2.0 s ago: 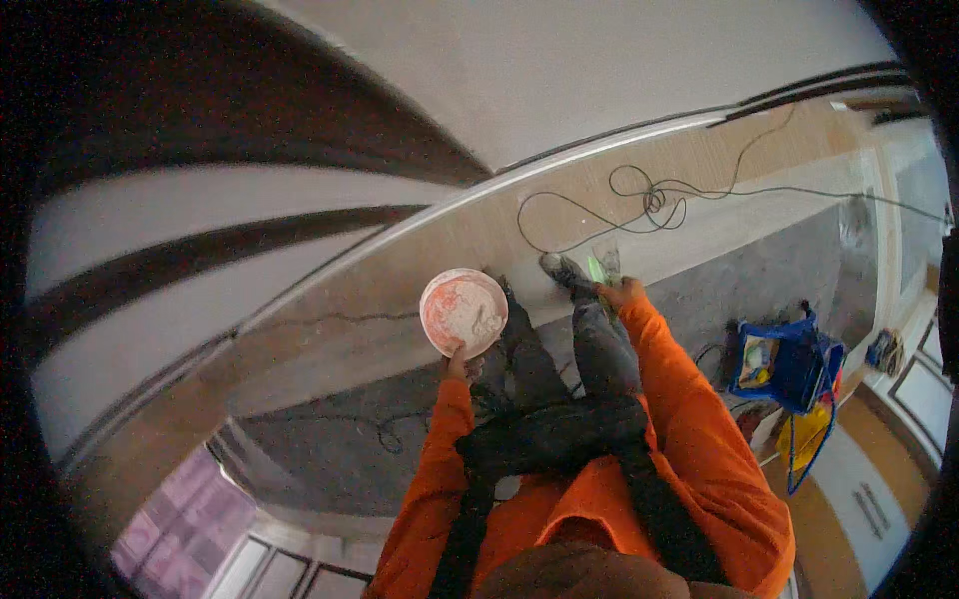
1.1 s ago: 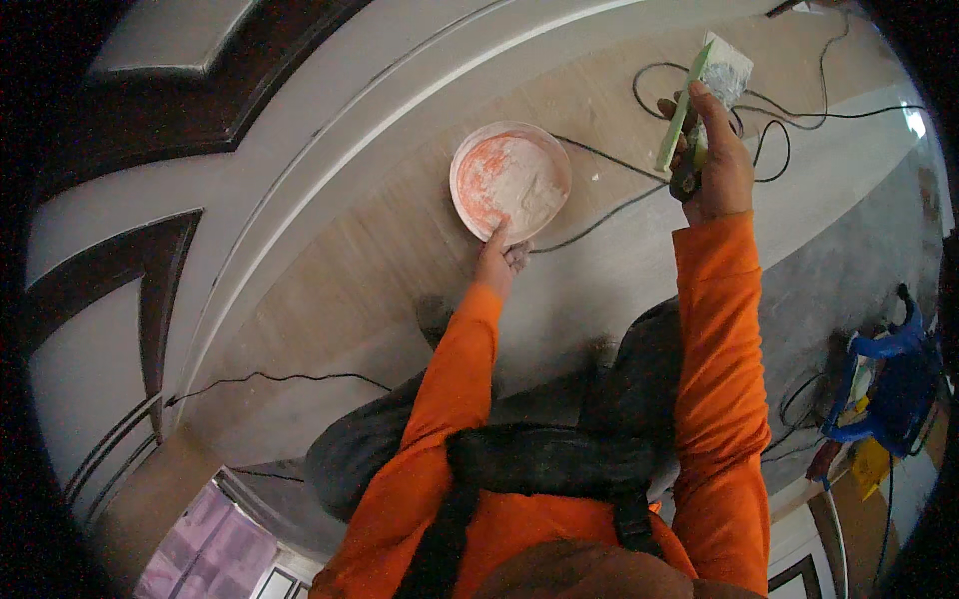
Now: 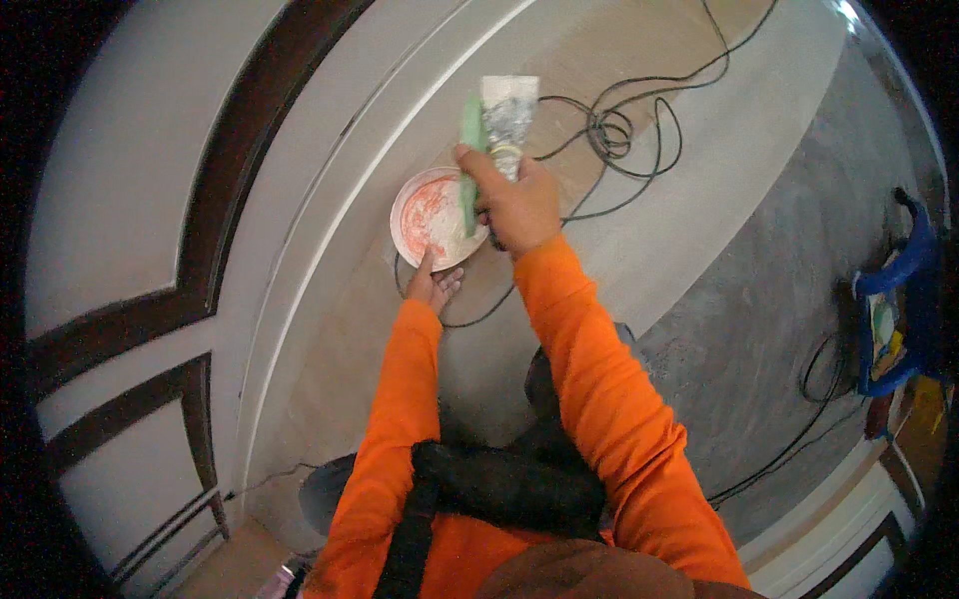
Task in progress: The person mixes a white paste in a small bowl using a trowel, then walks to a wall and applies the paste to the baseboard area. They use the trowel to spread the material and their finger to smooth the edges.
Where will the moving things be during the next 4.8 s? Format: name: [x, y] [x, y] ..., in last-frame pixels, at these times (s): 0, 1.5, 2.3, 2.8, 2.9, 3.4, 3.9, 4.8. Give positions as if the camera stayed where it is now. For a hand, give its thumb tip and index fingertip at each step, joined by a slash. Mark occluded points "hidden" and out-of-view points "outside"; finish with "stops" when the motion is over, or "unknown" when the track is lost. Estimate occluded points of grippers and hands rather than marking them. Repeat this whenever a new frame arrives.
pink bowl of white paste: [439, 219] [462, 176] stops
metal putty knife: [506, 142] [489, 170] [507, 189] [406, 228] [404, 229] [415, 215] [401, 201] [469, 220]
green plastic scraper: [470, 150] [463, 191] [493, 210] [433, 193] [425, 191] [447, 192] [431, 185] [501, 224]
left hand: [427, 251]/[442, 255] [430, 176]/[462, 174] [455, 200]/[499, 199] [419, 202]/[443, 196] [416, 200]/[441, 196] [424, 199]/[451, 201] [413, 187]/[442, 191] [506, 229]/[483, 233]
right hand: [462, 155]/[476, 168] [457, 197]/[483, 182] [509, 208]/[520, 191] [449, 224]/[464, 210] [449, 204]/[472, 204] [451, 212]/[475, 213] [443, 212]/[459, 207] [538, 153]/[538, 153]

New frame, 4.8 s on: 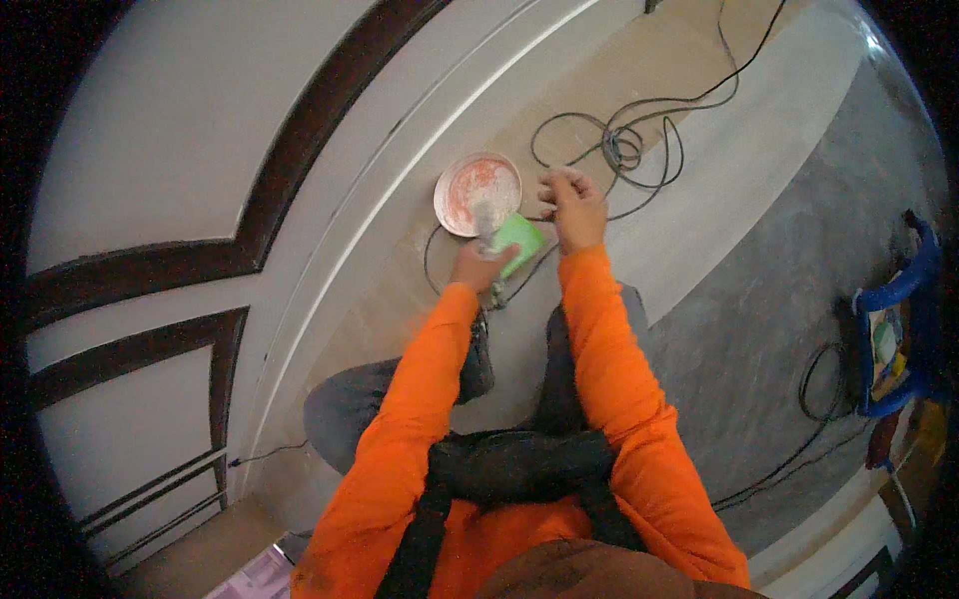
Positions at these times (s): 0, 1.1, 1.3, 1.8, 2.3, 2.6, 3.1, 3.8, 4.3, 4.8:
metal putty knife: [485, 235] [513, 264] stops
green plastic scraper: [517, 241] [538, 275] stops
left hand: [521, 246]/[499, 249] [597, 573]/[608, 535] [653, 507]/[653, 476] [665, 582]/[673, 533] outside outside/[689, 581] [810, 579]/[835, 518] outside/[642, 597] unknown
right hand: [554, 175]/[553, 175] outside unknown

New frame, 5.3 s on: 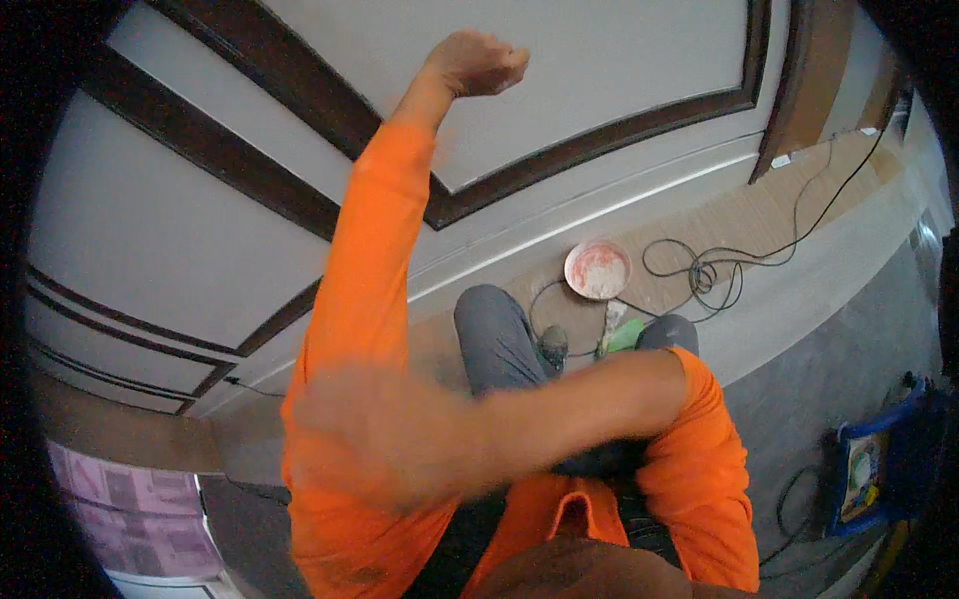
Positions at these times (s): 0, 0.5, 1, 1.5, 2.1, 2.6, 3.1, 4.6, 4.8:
metal putty knife: [611, 322] [611, 322] [611, 322] [611, 322] [611, 322] [611, 322] [595, 333] [613, 263] [612, 266]
green plastic scraper: [626, 335] [626, 335] [626, 335] [626, 335] [626, 335] [613, 330] [627, 342] [527, 394] [527, 394]
left hand: [517, 61]/[499, 58] [237, 13]/[259, 6] [468, 28]/[449, 24] outside [511, 113]/[486, 112] [538, 280]/[532, 291] [562, 296]/[563, 305] [565, 296]/[558, 294] [556, 290]/[549, 294]
right hand: [330, 467]/[329, 432] [400, 422]/[402, 391] [306, 428]/[296, 385] [403, 417]/[393, 381] [356, 492]/[345, 456] [617, 326]/[627, 325] [590, 354]/[607, 352] [629, 289]/[639, 287] [645, 279]/[641, 272]

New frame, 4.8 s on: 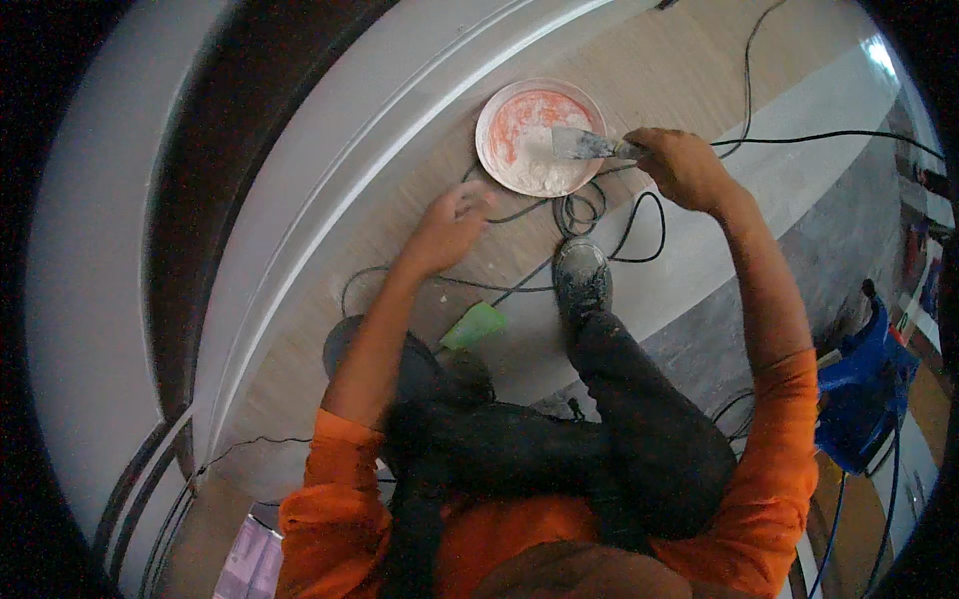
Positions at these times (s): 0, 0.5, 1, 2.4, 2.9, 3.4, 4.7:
pink bowl of white paste: [541, 138] [550, 124] stops
metal putty knife: [596, 147] [594, 149] [581, 155] outside outside outside outside
left hand: [498, 195]/[480, 184] [501, 152]/[486, 142] [509, 154]/[502, 144] [442, 234]/[435, 214] [441, 241]/[435, 218] [447, 235]/[441, 212] [465, 229]/[456, 207]
right hand: [648, 162]/[638, 145] [644, 157]/[631, 142] [635, 164]/[621, 150] [710, 27]/[704, 20] outside outside [674, 0]/outside

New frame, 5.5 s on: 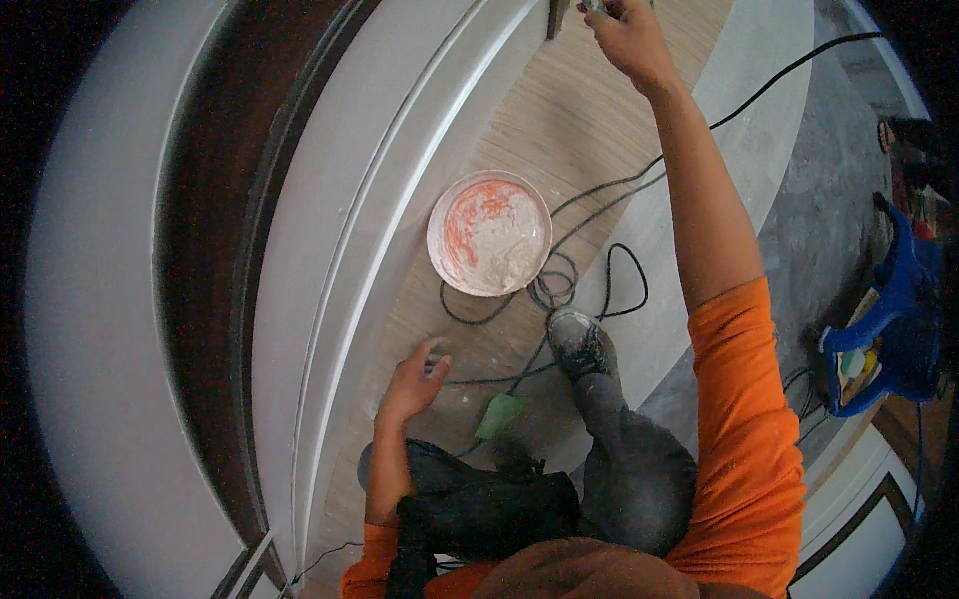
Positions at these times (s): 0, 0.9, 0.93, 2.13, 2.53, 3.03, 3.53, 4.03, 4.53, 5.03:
metal putty knife: [592, 6] hidden hidden hidden hidden [563, 22] [551, 19] [598, 12] [579, 15] [542, 11]
right hand: [591, 4]/outside [619, 13]/outside [619, 13]/outside [608, 16]/outside [617, 26]/outside [549, 13]/[553, 2] [549, 20]/[554, 10] [590, 6]/outside [576, 22]/outside [533, 10]/outside

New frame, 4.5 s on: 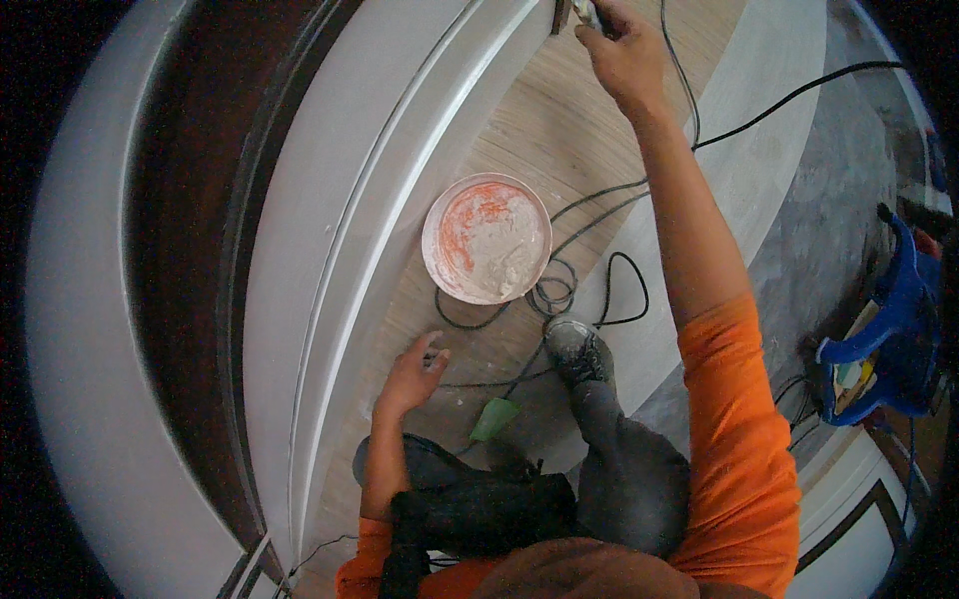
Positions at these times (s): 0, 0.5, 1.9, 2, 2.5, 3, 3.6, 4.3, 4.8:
metal putty knife: [584, 12] [544, 5] [548, 230] [543, 233] [440, 321] [424, 361] [426, 362] [430, 360] [433, 353]
left hand: [446, 355]/[437, 334] [442, 360]/[431, 340] [454, 287]/[461, 293] [479, 288]/[486, 299] [451, 331]/[461, 330] [432, 374]/[435, 377] [435, 375]/[432, 375] [438, 374]/[437, 375] [444, 366]/[445, 370]
right hand: [582, 19]/outside [534, 4]/outside [580, 240]/[585, 222] [575, 254]/[580, 236] [560, 55]/[560, 40] outside outside outside outside

